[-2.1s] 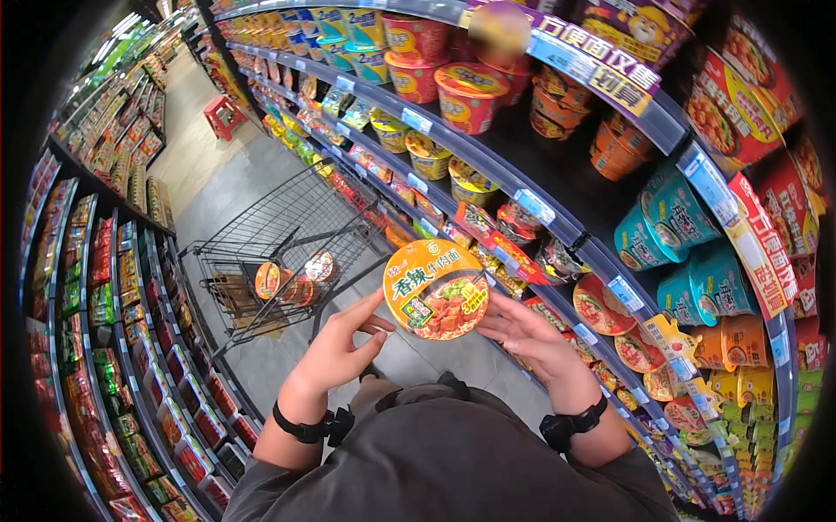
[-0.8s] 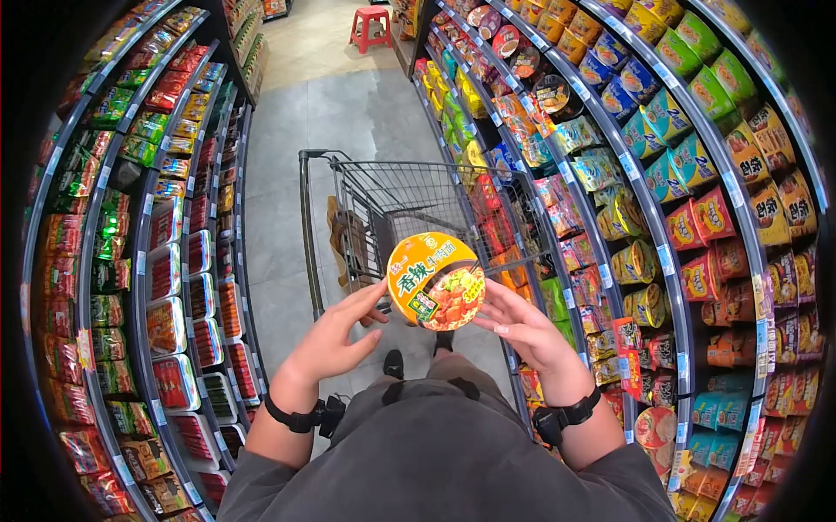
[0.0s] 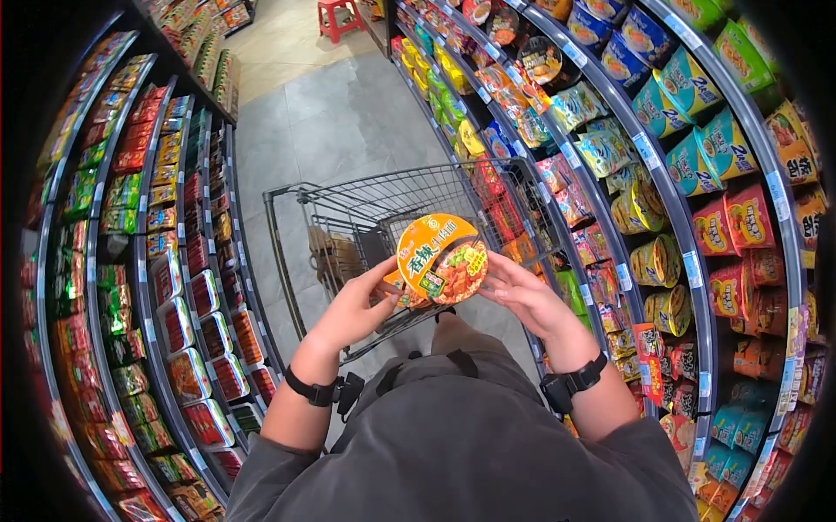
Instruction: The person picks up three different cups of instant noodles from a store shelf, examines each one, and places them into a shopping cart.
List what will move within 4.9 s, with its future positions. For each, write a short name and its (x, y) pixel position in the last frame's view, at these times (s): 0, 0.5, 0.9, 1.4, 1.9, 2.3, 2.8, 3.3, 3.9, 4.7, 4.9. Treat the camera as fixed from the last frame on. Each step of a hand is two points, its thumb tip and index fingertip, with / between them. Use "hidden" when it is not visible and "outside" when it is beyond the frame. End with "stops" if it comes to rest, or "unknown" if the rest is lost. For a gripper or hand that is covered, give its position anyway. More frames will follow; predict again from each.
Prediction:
orange instant noodle cup: (441, 260) (461, 245) (458, 258) (457, 267) stops
left hand: (393, 301)/(398, 260) (431, 257)/(437, 242) (438, 257)/(433, 256) (444, 267)/(437, 265) (446, 259)/(439, 261) (438, 256)/(434, 257) (388, 252)/(392, 242) (318, 336)/(322, 323) (373, 340)/(380, 327) (598, 357)/(607, 345) (617, 367)/(627, 357)
right hand: (499, 290)/(481, 251) (492, 259)/(483, 247) (478, 255)/(471, 252) (469, 265)/(464, 269) (469, 271)/(464, 273) (477, 261)/(473, 263) (493, 252)/(484, 251) (508, 323)/(500, 315) (553, 380)/(546, 371) (636, 446)/(635, 438) (641, 455)/(641, 448)

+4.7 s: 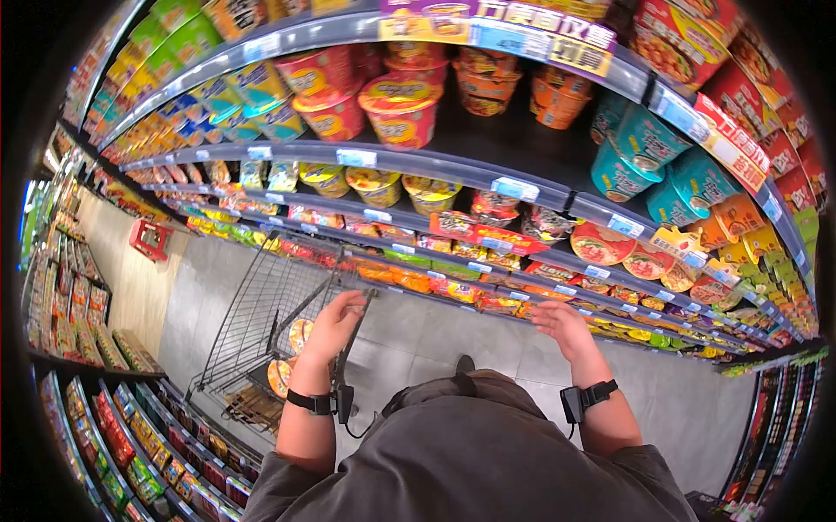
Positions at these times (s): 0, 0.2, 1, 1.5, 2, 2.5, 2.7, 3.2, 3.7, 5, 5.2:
pink instant noodle cup: (400, 110) (400, 110) (400, 110) (400, 110) (400, 110) (400, 116) (403, 111) (427, 115) (484, 199) (241, 410) (224, 430)
left hand: (354, 313)/(361, 294) (389, 297)/(397, 277) (386, 253)/(388, 230) (353, 171)/(358, 142) (354, 140)/(355, 108) (360, 135)/(364, 104) (361, 133)/(364, 100) (373, 157)/(374, 109) (438, 261)/(432, 191) (245, 462)/(224, 432) (228, 471)/(207, 444)
right hand: (550, 310)/(540, 305) (575, 306)/(566, 301) (571, 267)/(559, 261) (526, 199)/(509, 189) (468, 127)/(449, 114) (463, 129)/(451, 111) (461, 124)/(451, 103) (500, 157)/(478, 125) (567, 252)/(537, 217) (271, 405)/(255, 388) (237, 430)/(229, 406)

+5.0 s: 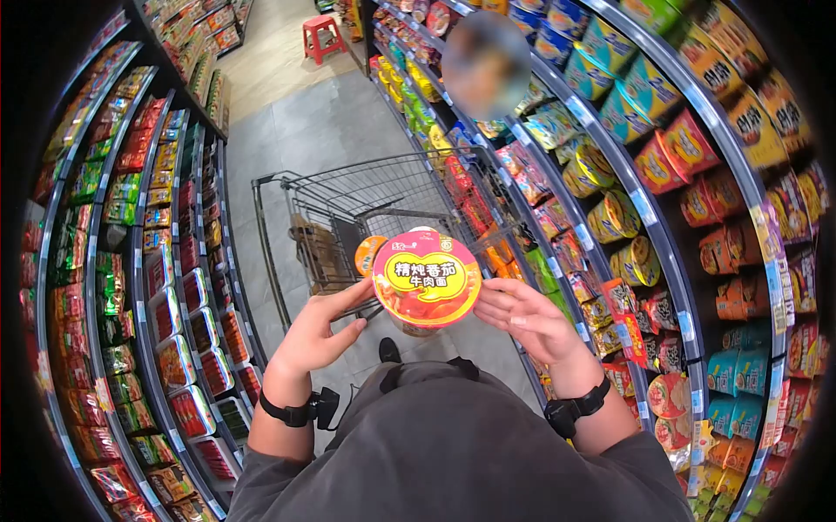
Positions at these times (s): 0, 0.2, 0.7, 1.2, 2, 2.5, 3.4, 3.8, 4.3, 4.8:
pink instant noodle cup: (426, 278) (358, 271) (329, 273) (362, 232) (422, 232) stops
orange instant noodle cup: (371, 256) (371, 256) (371, 256) (371, 256) (371, 256) (371, 256) (377, 254) (375, 255) (333, 214) (328, 250)
left hand: (359, 326)/(372, 276) (306, 310)/(312, 262) (293, 291)/(301, 249) (336, 243)/(340, 214) (410, 228)/(408, 221) (405, 229)/(404, 222) (364, 261)/(361, 253) (360, 262)/(359, 248) (308, 216)/(310, 190) (321, 291)/(312, 209)
right hand: (518, 320)/(485, 282) (438, 303)/(413, 261) (384, 300)/(369, 261) (406, 234)/(396, 220) (440, 223)/(439, 230) (439, 220)/(438, 226) (393, 256)/(388, 260) (390, 262)/(387, 266) (366, 215)/(360, 228) (386, 254)/(360, 248)

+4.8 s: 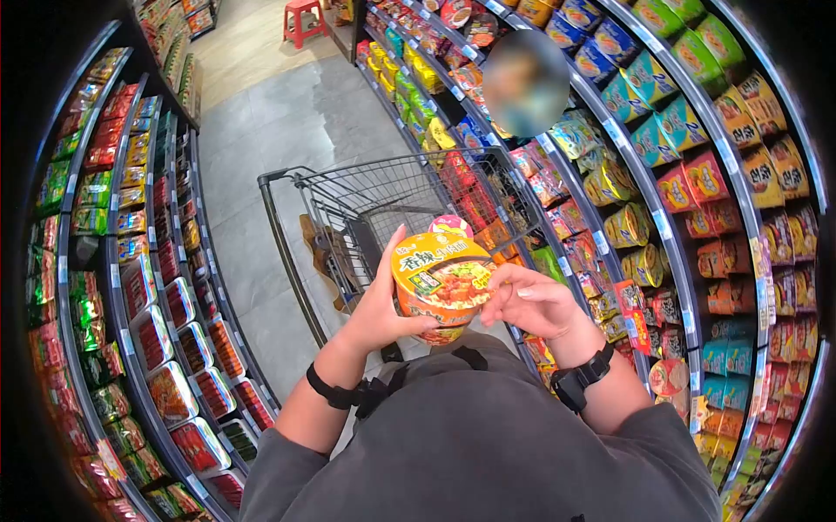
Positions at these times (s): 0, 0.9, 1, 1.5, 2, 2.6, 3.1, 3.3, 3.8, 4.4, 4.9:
orange instant noodle cup: (441, 281) (603, 331) (616, 343) (661, 369) (690, 368) (726, 330) (718, 323) stops
left hand: (442, 329)/(403, 228) (595, 352)/(593, 278) (605, 361)/(610, 295) (653, 374)/(657, 329) (686, 383)/(690, 333) (723, 350)/(732, 300) (710, 327)/(720, 302) (707, 326)/(716, 306) (707, 325)/(724, 297) (677, 333)/(680, 327) (651, 323)/(656, 310)
right hand: (528, 291)/(485, 280) (602, 367)/(600, 328) (616, 375)/(613, 341) (666, 408)/(665, 379) (683, 410)/(688, 382) (720, 379)/(724, 356) (716, 363)/(721, 345) (715, 363)/(720, 345) (712, 380)/(718, 361) (670, 416)/(671, 405) (662, 400)/(663, 389)

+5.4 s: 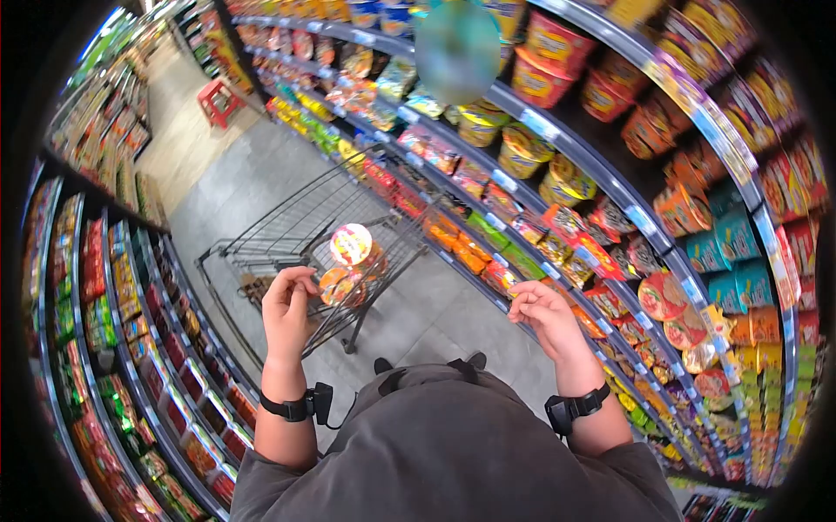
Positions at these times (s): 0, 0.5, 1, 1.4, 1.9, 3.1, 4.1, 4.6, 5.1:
pink instant noodle cup: (351, 244) (351, 244) (351, 244) (351, 244) (351, 244) (328, 234) (282, 292) (330, 250) (530, 217)
left hand: (302, 282)/(312, 271) (214, 339)/(216, 329) (225, 328)/(221, 312) (254, 280)/(253, 267) (312, 262)/(318, 257) (309, 248)/(306, 237) (280, 323)/(261, 262) (330, 288)/(307, 219) (503, 246)/(503, 181)
right hand: (521, 306)/(511, 292) (363, 300)/(354, 289) (358, 278)/(349, 271) (369, 214)/(361, 213) (368, 215)/(364, 220) (347, 226)/(347, 231) (323, 273)/(315, 270) (385, 282)/(378, 256) (566, 262)/(548, 231)

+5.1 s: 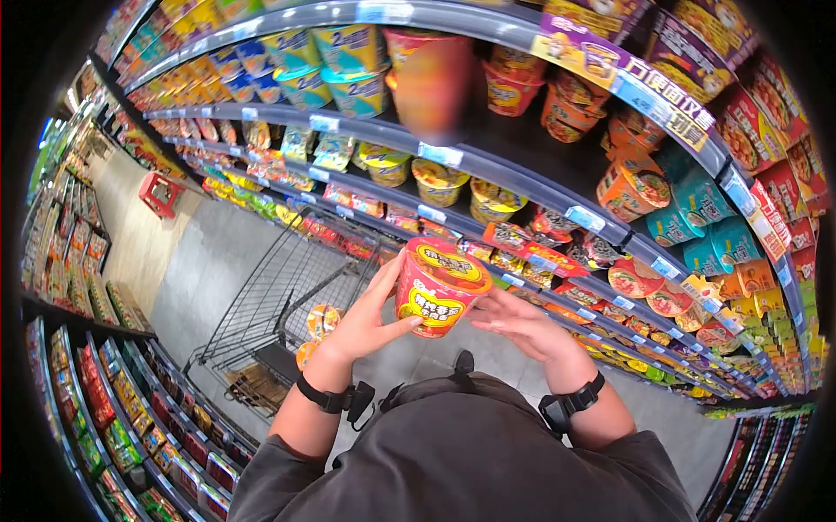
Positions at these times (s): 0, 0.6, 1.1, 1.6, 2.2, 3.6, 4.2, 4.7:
pink instant noodle cup: (440, 286) (548, 194) (533, 131) (507, 124) (495, 125) (496, 116) stops
left hand: (421, 325)/(403, 252) (525, 244)/(502, 169) (513, 172)/(492, 109) (492, 146)/(481, 107) (469, 142)/(461, 106) (415, 279)/(431, 263) (268, 394)/(272, 379) (217, 459)/(215, 451)
right hand: (492, 323)/(471, 284) (606, 255)/(582, 200) (587, 189)/(574, 142) (552, 167)/(550, 124) (537, 168)/(537, 128) (587, 284)/(572, 272) (465, 319)/(446, 309) (304, 397)/(294, 390)

